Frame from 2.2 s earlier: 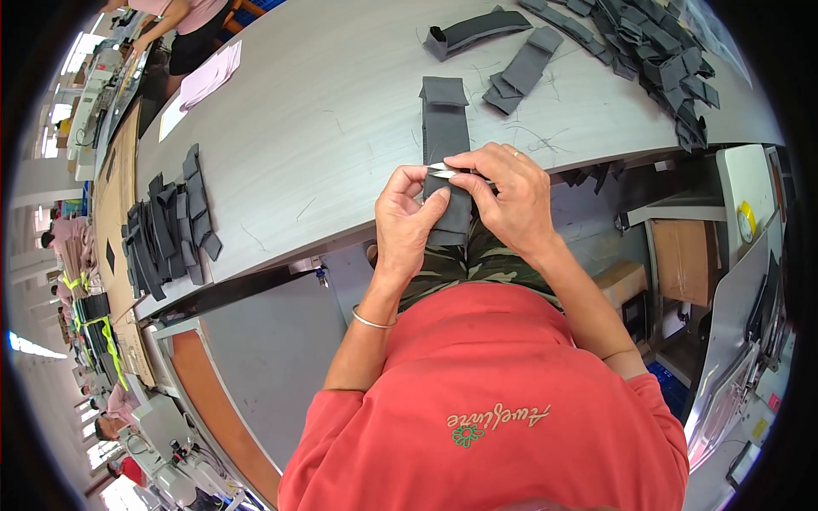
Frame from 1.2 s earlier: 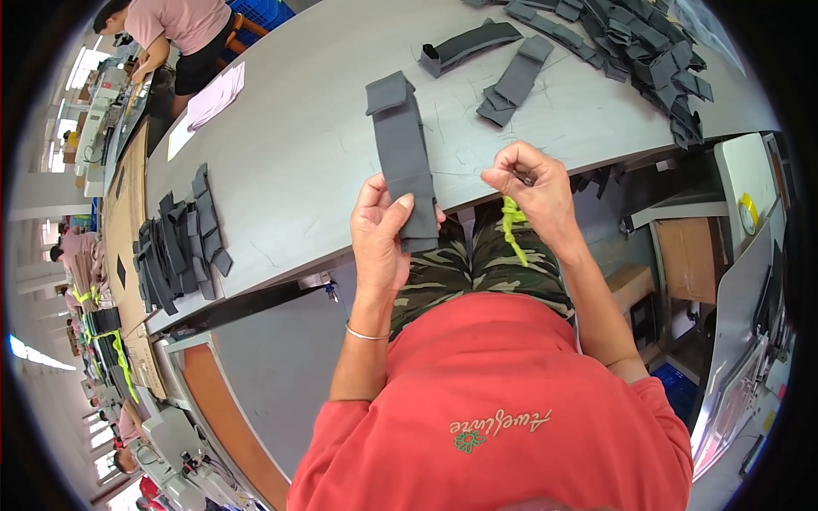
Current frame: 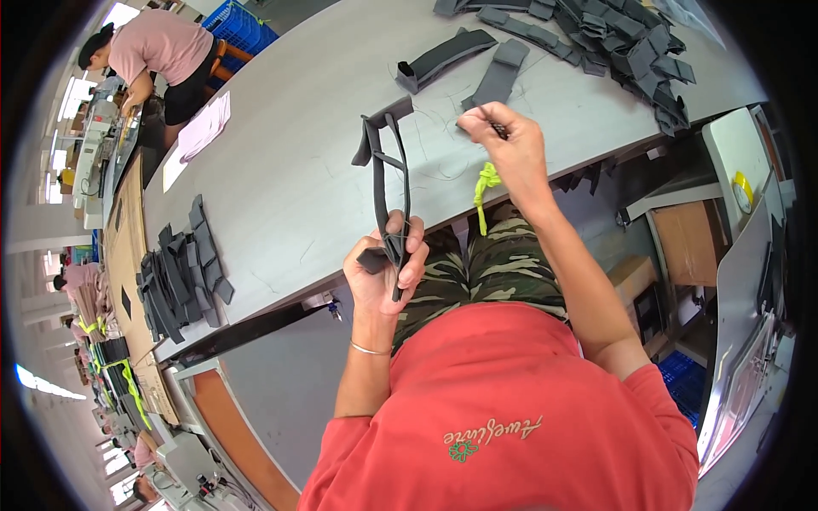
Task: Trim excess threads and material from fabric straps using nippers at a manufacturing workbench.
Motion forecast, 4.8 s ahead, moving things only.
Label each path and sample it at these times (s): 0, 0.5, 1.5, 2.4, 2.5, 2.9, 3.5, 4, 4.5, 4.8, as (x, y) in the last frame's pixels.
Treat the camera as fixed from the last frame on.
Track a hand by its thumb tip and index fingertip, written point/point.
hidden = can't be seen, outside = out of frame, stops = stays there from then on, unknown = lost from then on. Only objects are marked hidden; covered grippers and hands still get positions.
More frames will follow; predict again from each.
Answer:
thread nippers with neon yellow cord: (496, 128) (451, 221) (457, 221) (468, 186) (456, 198) (505, 180) (470, 189) (469, 188) (480, 166) (507, 149)
gray fabric strap with folded tabs: (390, 192) (396, 185) (363, 195) (416, 166) (407, 166) (419, 174) stops
left hand: (379, 241)/(394, 236) (382, 206)/(402, 218) (380, 191)/(394, 196) (393, 158)/(393, 148) (413, 153)/(404, 151) (428, 174)/(424, 159) (433, 182)/(430, 157) (430, 184)/(428, 159) stops
right hand: (459, 121)/(461, 126) (427, 228)/(428, 208) (433, 231)/(421, 209) (436, 192)/(432, 170) (434, 202)/(427, 183) (485, 187)/(479, 172) (475, 187)/(471, 180) (473, 183)/(468, 181) (466, 170)/(465, 147) (487, 158)/(487, 154)

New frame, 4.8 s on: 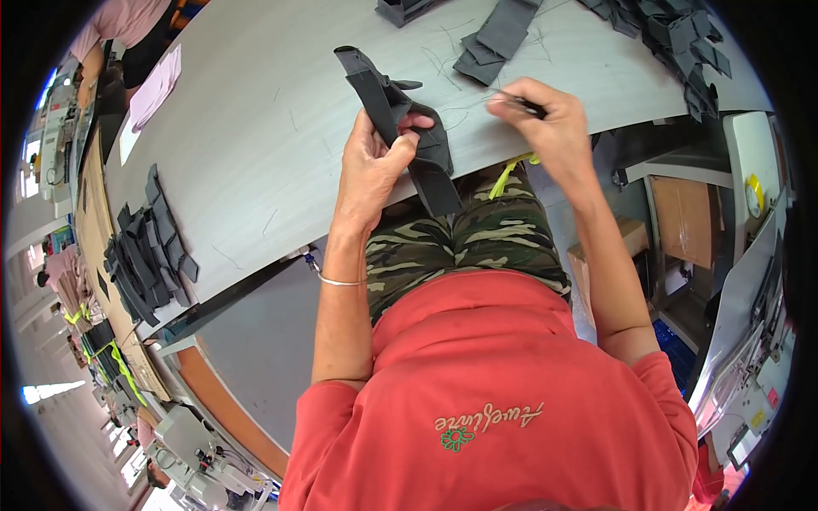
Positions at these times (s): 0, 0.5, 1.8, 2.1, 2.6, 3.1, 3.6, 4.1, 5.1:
thread nippers with neon yellow cord: (519, 103) (497, 144) hidden (441, 131) (446, 171) (517, 156) (450, 172) (456, 164) (364, 179)
gray fabric strap with folded tabs: (404, 130) (411, 131) (401, 131) (397, 137) (393, 158) (359, 214) (324, 275) (239, 263) (211, 217)
left hand: (411, 136)/(408, 108) (412, 142)/(410, 109) (402, 149)/(398, 111) (395, 148)/(393, 116) (404, 119)/(395, 114) (368, 138)/(366, 120) (353, 197)/(353, 150) (256, 196)/(270, 152) (293, 152)/(286, 142)
right hand: (492, 112)/(492, 106) (497, 158)/(491, 131) (436, 153)/(432, 146) (449, 141)/(445, 129) (461, 167)/(444, 155) (479, 166)/(489, 182) (409, 173)/(396, 149) (414, 175)/(394, 167) (390, 165)/(341, 167)

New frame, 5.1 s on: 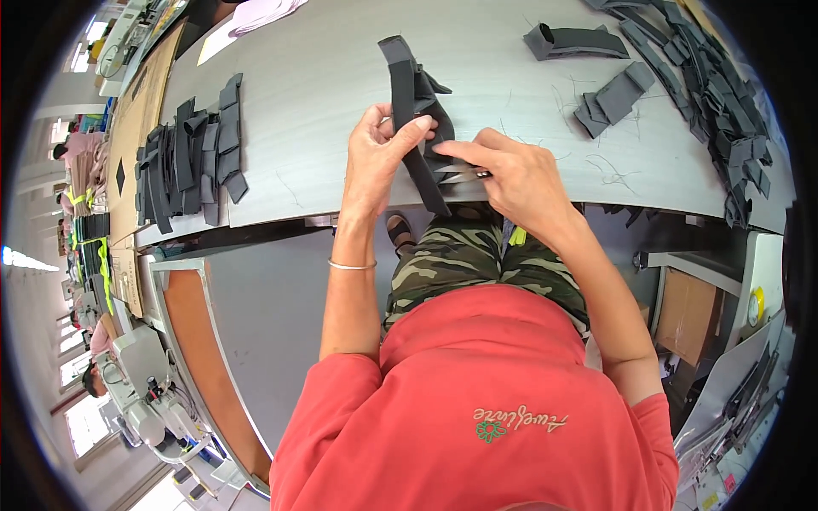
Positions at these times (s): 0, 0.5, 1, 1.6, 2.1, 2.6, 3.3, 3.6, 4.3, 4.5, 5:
thread nippers with neon yellow cord: (468, 172) (539, 160) (554, 157) (641, 151) (644, 167) (636, 173) (609, 177) (594, 115) (576, 126) (583, 123) (573, 154)
gray fabric strap with folded tabs: (415, 121) (260, 120) (186, 167) (177, 162) stops
gray fabric strap with folded tabs: (615, 98) (615, 98) (615, 98) (653, 109) (651, 107) (645, 110) (544, 132) (539, 143) (534, 159) (534, 178) (531, 183)
dark curved fabric strap with looped end: (575, 42) (575, 42) (575, 42) (575, 42) (575, 42) (574, 51) (557, 38) stops
left hand: (421, 120)/(409, 109) (267, 116)/(227, 105) (227, 117)/(203, 102) (565, 140)/(575, 104) (557, 142)/(563, 131) (539, 72)/(545, 51) (534, 90)/(553, 99) (509, 98)/(549, 105) (509, 110)/(550, 119) (515, 128)/(544, 135) (527, 154)/(525, 128)
right hand: (494, 171)/(453, 153) (521, 160)/(514, 152) (557, 153)/(543, 126) (625, 127)/(617, 126) (635, 143)/(634, 143) (625, 156)/(622, 153) (590, 178)/(603, 153) (601, 120)/(598, 107) (584, 127)/(580, 118) (590, 128)/(587, 121) (571, 159)/(571, 138)

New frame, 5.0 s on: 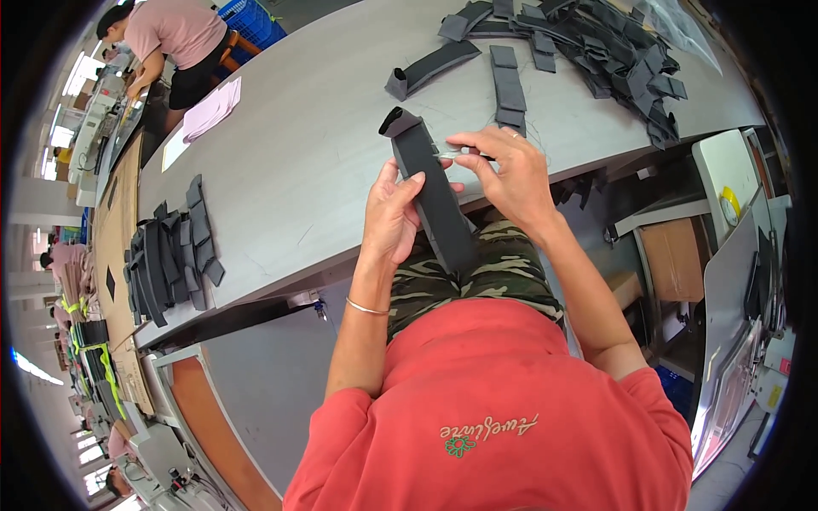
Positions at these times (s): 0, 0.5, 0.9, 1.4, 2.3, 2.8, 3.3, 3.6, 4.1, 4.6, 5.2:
thread nippers with neon yellow cord: (463, 155) (455, 162) (479, 137) (487, 156) (449, 156) (445, 160) (461, 161) (452, 163) (457, 159) (469, 161) (438, 166)
gray fabric strap with folded tabs: (431, 192) (433, 192) (437, 204) (416, 153) (383, 153) (393, 154) stops
left hand: (422, 171)/(420, 153) (423, 172)/(419, 152) (445, 195)/(447, 166) (427, 176)/(427, 133) (406, 170)/(395, 132) (417, 175)/(409, 137) (418, 180)/(413, 141) (423, 180)/(417, 141) (424, 183)/(420, 142) (416, 177)/(414, 152) (416, 179)/(414, 162)
right hand: (463, 159)/(455, 142) (457, 167)/(451, 157) (462, 151)/(465, 118) (452, 161)/(453, 156) (443, 165)/(437, 146) (442, 169)/(435, 152) (456, 166)/(450, 151) (449, 168)/(444, 154) (453, 165)/(448, 152) (458, 172)/(453, 152) (437, 173)/(434, 160)

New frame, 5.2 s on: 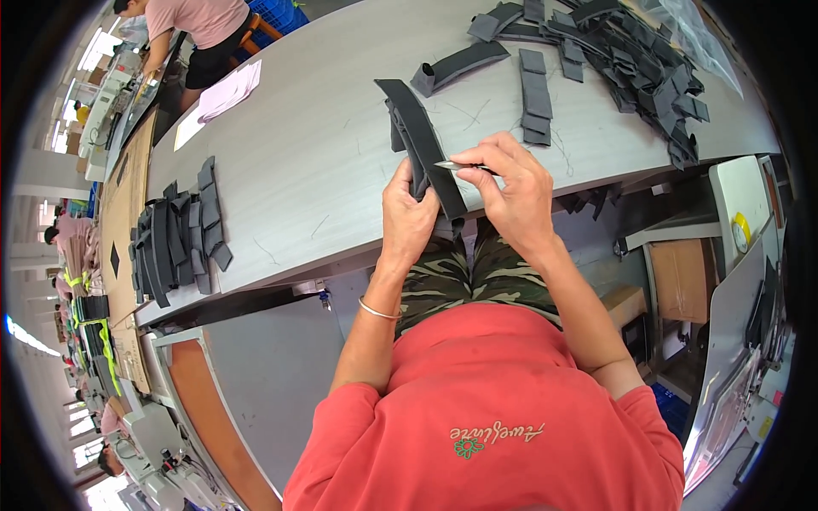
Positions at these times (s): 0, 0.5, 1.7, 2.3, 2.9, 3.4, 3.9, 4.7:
thread nippers with neon yellow cord: (463, 167) (453, 172) (460, 199) (491, 163) (509, 124) (474, 181) stops
gray fabric strap with folded tabs: (423, 151) (420, 146) (412, 155) (443, 179) (454, 176) (440, 174) (443, 175) (451, 170)
left hand: (438, 178)/(437, 160) (434, 183)/(434, 159) (421, 166)/(422, 159) (454, 195)/(454, 169) (447, 194)/(448, 184) (431, 181)/(433, 170) (434, 184)/(435, 173) (445, 190)/(443, 178)
right hand: (461, 175)/(459, 161) (457, 179)/(454, 163) (448, 200)/(440, 187) (470, 164)/(468, 154) (482, 127)/(481, 119) (478, 187)/(474, 170) (475, 182)/(475, 168) (459, 182)/(459, 159)

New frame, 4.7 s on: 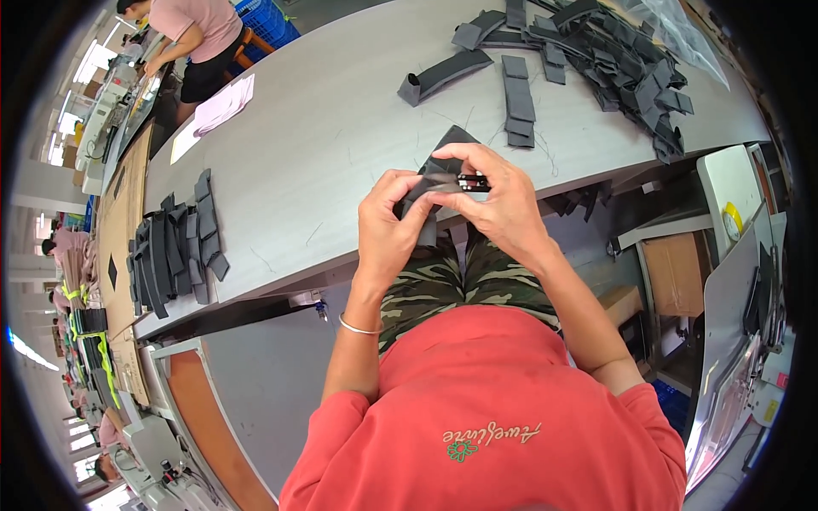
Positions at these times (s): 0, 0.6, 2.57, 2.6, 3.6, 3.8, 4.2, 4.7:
thread nippers with neon yellow cord: (460, 183) (517, 196) (468, 217) (468, 220) (481, 187) (479, 207) (481, 207) (460, 224)
gray fabric strap with folded tabs: (437, 176) (421, 121) (423, 170) (423, 170) (417, 174) (414, 175) (413, 177) (408, 169)
left hand: (432, 196)/(430, 185) (407, 186)/(401, 182) (431, 206)/(426, 191) (430, 207)/(428, 189) (437, 195)/(430, 174) stops
right hand: (445, 187)/(443, 165) (481, 196)/(489, 206) (461, 229)/(445, 207) (465, 230)/(447, 213) (475, 193)/(473, 179) (478, 213)/(476, 197) (481, 212)/(481, 204) (463, 228)/(461, 216)

